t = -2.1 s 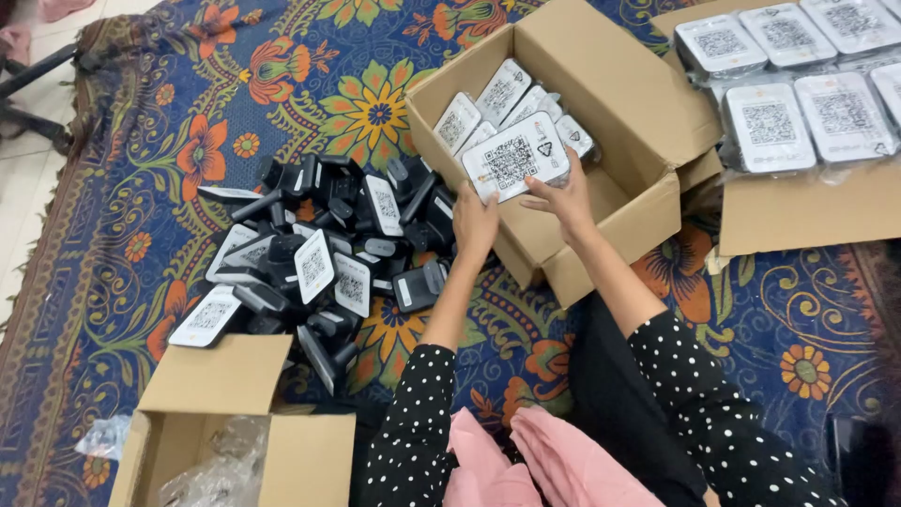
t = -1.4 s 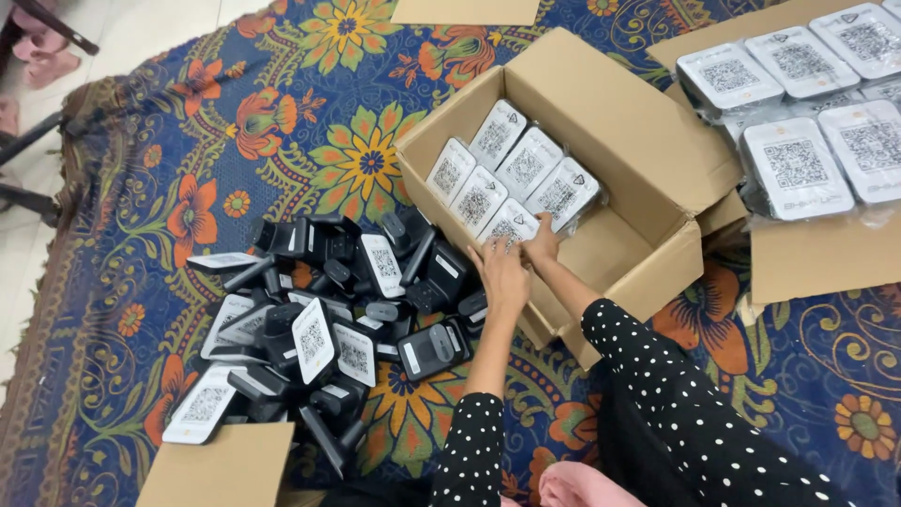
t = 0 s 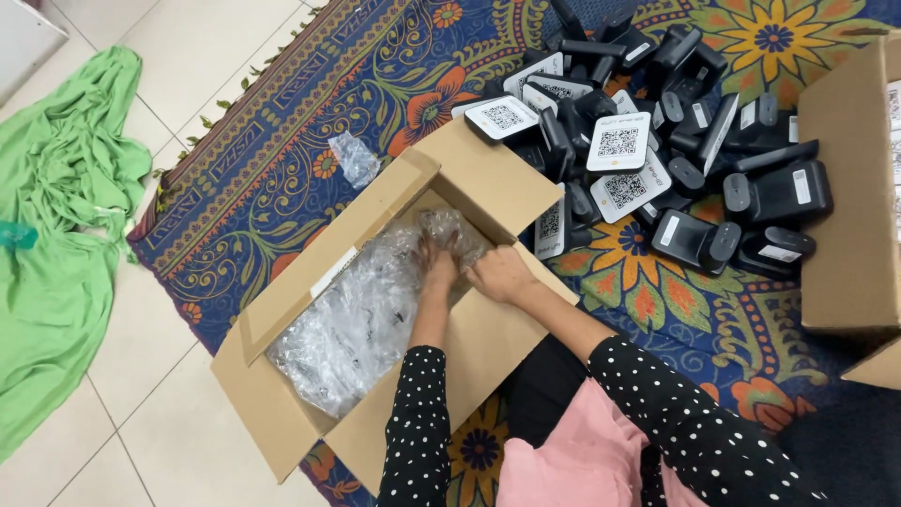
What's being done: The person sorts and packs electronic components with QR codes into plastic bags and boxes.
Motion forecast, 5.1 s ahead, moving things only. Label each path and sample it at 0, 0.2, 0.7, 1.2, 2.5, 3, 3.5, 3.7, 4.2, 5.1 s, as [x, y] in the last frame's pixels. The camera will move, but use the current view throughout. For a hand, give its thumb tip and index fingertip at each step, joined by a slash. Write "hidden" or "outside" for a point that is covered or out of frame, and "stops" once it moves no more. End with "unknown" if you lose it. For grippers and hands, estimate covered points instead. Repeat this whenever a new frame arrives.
clear plastic bag: [448, 237] [452, 235] [561, 223] [771, 284] [767, 257] [780, 294] [769, 282] [746, 276] [840, 330] [737, 273]
left hand: [457, 256]/[456, 232] [444, 252]/[436, 228] [529, 206]/[530, 195] [778, 279]/[791, 253] [705, 242]/[695, 214] [772, 268]/[755, 231] [785, 298]/[793, 284] [819, 334]/[832, 326] [832, 392]/[842, 377] [666, 194]/[652, 197]
right hand: [464, 269]/[489, 279] [466, 270]/[493, 280] [603, 259]/[597, 238] [771, 306]/[785, 281] [822, 302]/[803, 300] [864, 302]/[829, 302] [794, 297]/[770, 288] [772, 307]/[754, 277] outside/[855, 243] [899, 352]/[838, 265]

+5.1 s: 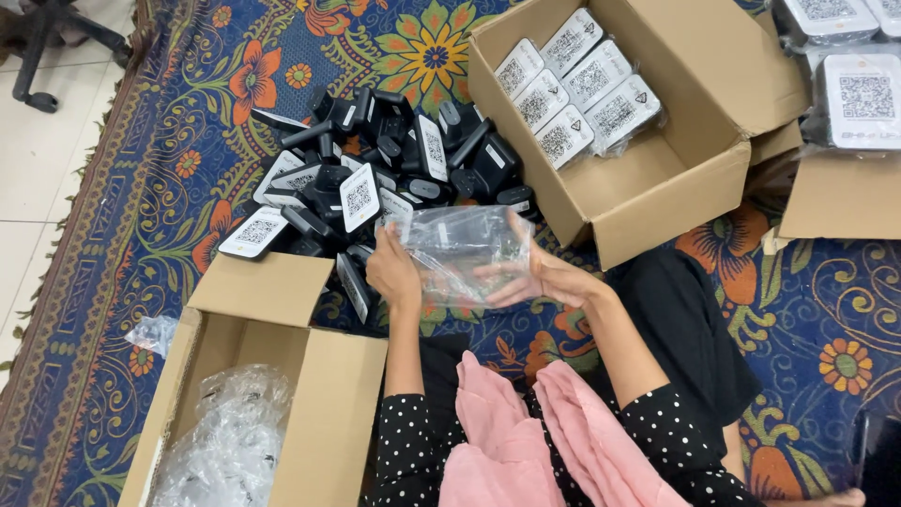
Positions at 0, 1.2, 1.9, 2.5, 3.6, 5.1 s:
black device with white QR face: [514, 200] [513, 206] [523, 258] [495, 274] [514, 273] [505, 267]
clear plastic bag: [462, 255] [473, 254] [470, 248] [446, 254] [452, 256] [499, 265]
left hand: [390, 227]/[389, 233] [450, 260]/[457, 247] [446, 237]/[430, 233] [423, 257]/[425, 245] [435, 258]/[427, 228] [526, 282]/[533, 244]
right hand: [543, 258]/[508, 212] [517, 217]/[522, 188] [497, 305]/[509, 251] [513, 301]/[499, 248] [534, 288]/[540, 265] [531, 258]/[536, 249]

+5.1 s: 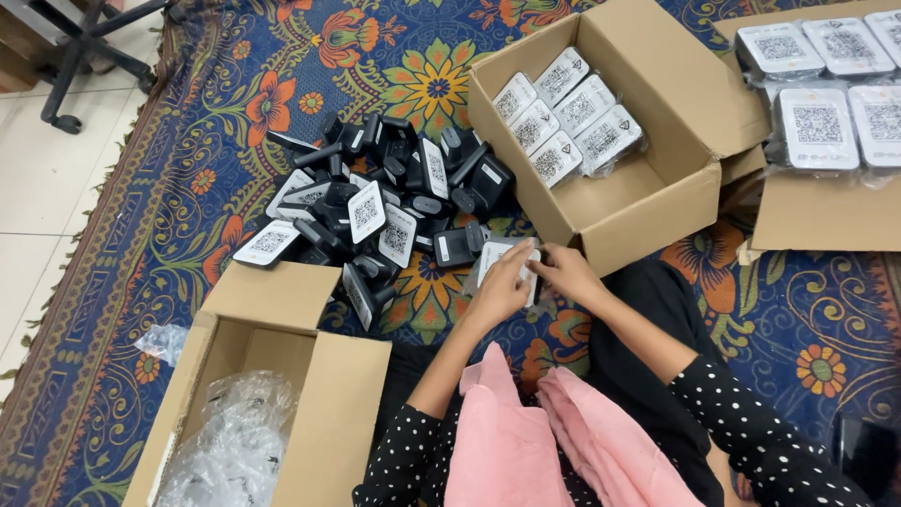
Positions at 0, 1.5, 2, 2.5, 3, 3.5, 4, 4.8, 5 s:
black device with white QR face: [504, 269] [516, 312] [513, 303] [518, 301] [520, 306] [519, 303] [520, 288] [601, 147] [632, 164]
clear plastic bag: [498, 268] [520, 306] [514, 284] [515, 286] [517, 288] [519, 295] [522, 286] [604, 144] [635, 162]
left hand: [524, 283]/[531, 248] [484, 256]/[478, 243] [489, 274]/[479, 260] [467, 236]/[464, 223] [498, 271]/[502, 270] [492, 274]/[481, 271] [513, 278]/[499, 268] [565, 173]/[566, 170] [610, 186]/[610, 185]
right hand: [529, 263]/[535, 255] [454, 239]/[445, 240] [540, 282]/[564, 243] [541, 216]/[545, 201] [516, 270]/[515, 256] [519, 275]/[520, 265] [535, 261]/[532, 268] [596, 173]/[620, 149] [638, 178]/[666, 164]

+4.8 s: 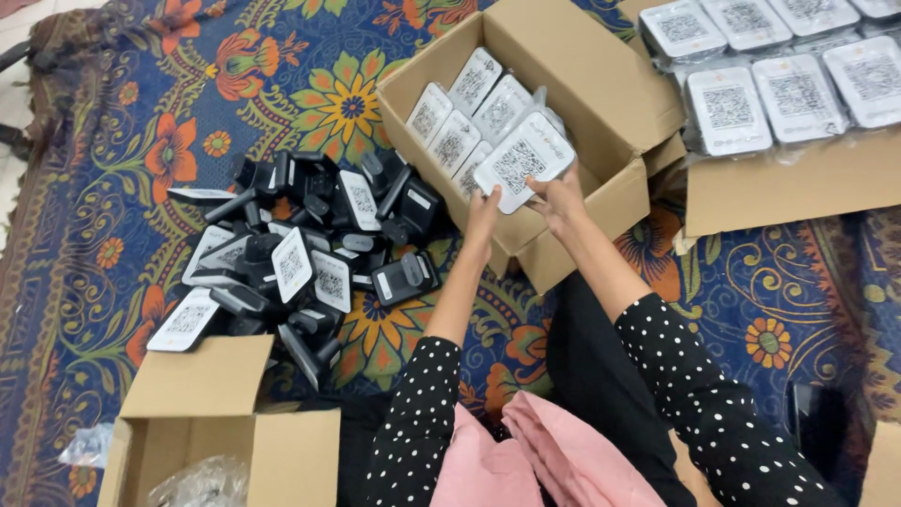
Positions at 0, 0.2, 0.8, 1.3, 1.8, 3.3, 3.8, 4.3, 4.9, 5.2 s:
black device with white QR face: [524, 162] [562, 164] [566, 177] [562, 167] [558, 167] hidden [571, 153] stops
clear plastic bag: [527, 158] [565, 162] [567, 175] [563, 166] [559, 167] hidden [574, 153] stops
clear plastic bag: hidden hidden hidden hidden hidden [236, 469] [160, 415] [497, 298] [479, 328] [497, 325]
left hand: [496, 186]/[497, 180] [546, 185]/[547, 183] [547, 201]/[543, 189] [540, 200]/[539, 189] [500, 186]/[504, 154] [250, 471]/[244, 465] [227, 373]/[219, 364] [524, 330]/[530, 314] [393, 280]/[378, 271] [418, 298]/[424, 296]
right hand: [526, 184]/[546, 154] [572, 172]/[597, 153] [604, 181]/[586, 183] [598, 178]/[569, 198] [555, 172]/[603, 166] [208, 484]/[232, 470] [324, 347]/[313, 334] [501, 309]/[492, 299] [440, 347]/[422, 313] [445, 322]/[441, 286]

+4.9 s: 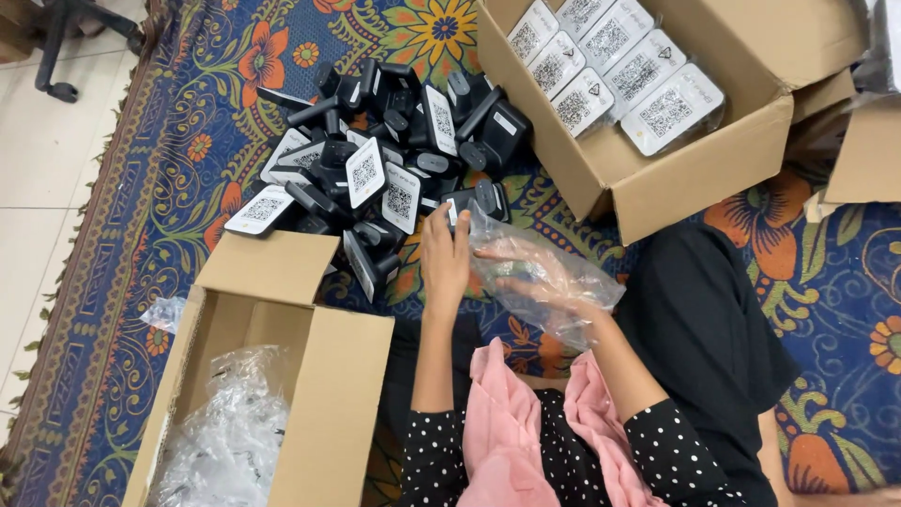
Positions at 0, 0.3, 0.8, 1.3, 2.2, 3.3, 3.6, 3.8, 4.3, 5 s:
black device with white QR face: [476, 204] [476, 204] [476, 204] [476, 204] [484, 204] [507, 216] [511, 220] [530, 209] [538, 237] [521, 223]
clear plastic bag: [542, 275] [558, 280] [539, 288] [473, 255] [470, 256] [415, 266] [420, 269] [433, 266] [482, 252] [497, 259]
left hand: [464, 214]/[450, 205] [482, 240]/[487, 241] [471, 227]/[472, 231] [406, 238]/[394, 245] [417, 254]/[416, 235] [394, 280]/[379, 256] [400, 282]/[384, 256] [417, 278]/[397, 250] [466, 259]/[461, 225] [466, 247]/[468, 206]
right hand: [500, 287]/[487, 251] [508, 265]/[507, 232] [496, 306]/[495, 220] [529, 258]/[536, 208] [500, 220]/[507, 185] [479, 255]/[483, 224] [491, 261]/[487, 235] [510, 256]/[508, 221] [578, 220]/[577, 197] [572, 221]/[561, 213]

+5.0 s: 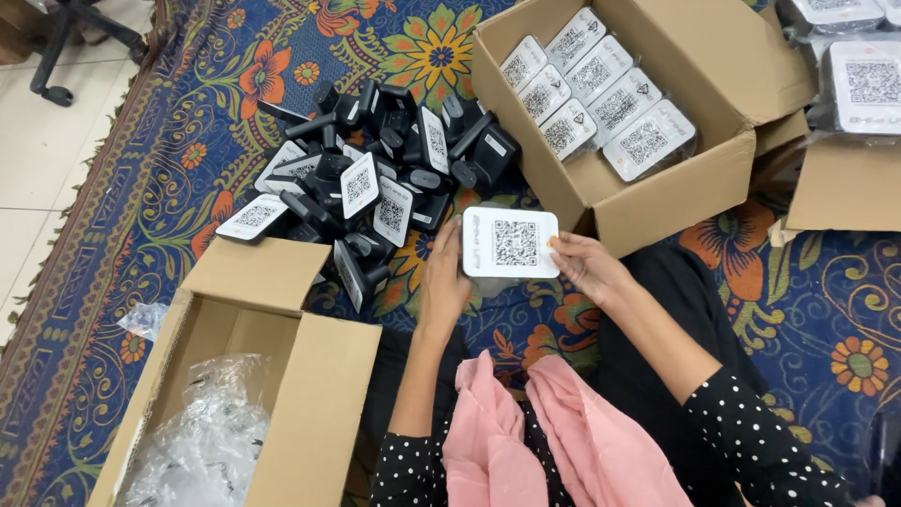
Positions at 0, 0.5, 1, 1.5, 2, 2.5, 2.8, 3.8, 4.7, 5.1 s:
black device with white QR face: [510, 242] [521, 274] [508, 251] [518, 291] [519, 291] [504, 281] [468, 235] [612, 150] [600, 152] hidden
clear plastic bag: [486, 275] [502, 259] [511, 250] [515, 281] [520, 279] [510, 280] [474, 241] [613, 150] [601, 153] hidden
left hand: [457, 262]/[460, 223] [470, 278]/[475, 240] [563, 295]/[572, 244] [490, 269]/[479, 241] [499, 270]/[505, 243] [499, 279]/[490, 265] [461, 245]/[464, 244] [595, 170]/[595, 164] [600, 168]/[601, 164] [588, 164]/[589, 141]
right hand: [558, 241]/[548, 234] [554, 268]/[553, 257] [544, 255]/[548, 253] [518, 252]/[515, 233] [512, 261]/[510, 256] [526, 256]/[524, 253] [526, 234]/[530, 233] [621, 149]/[633, 119] [603, 163]/[646, 159] [600, 117]/[611, 91]

